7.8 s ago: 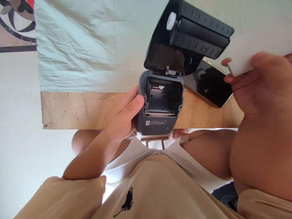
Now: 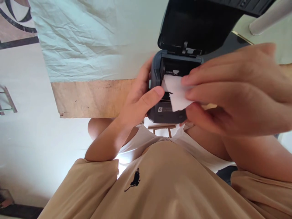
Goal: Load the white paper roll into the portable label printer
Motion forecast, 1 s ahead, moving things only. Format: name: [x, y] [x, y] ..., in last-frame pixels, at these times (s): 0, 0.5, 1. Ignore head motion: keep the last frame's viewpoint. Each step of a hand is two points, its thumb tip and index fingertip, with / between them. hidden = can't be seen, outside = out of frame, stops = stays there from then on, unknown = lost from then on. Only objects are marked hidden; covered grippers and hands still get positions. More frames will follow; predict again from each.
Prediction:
small white paper roll: [184, 83] [177, 91] [171, 110]
left hand: [163, 85]/[167, 57] [168, 84]/[155, 35] [165, 87]/[165, 61]

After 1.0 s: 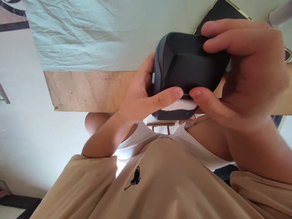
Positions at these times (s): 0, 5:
gold-edged smartphone: [226, 17] [243, 50]
left hand: [177, 78]/[176, 49] [170, 71]/[176, 50]
right hand: [195, 93]/[204, 50] [218, 75]/[253, 18]

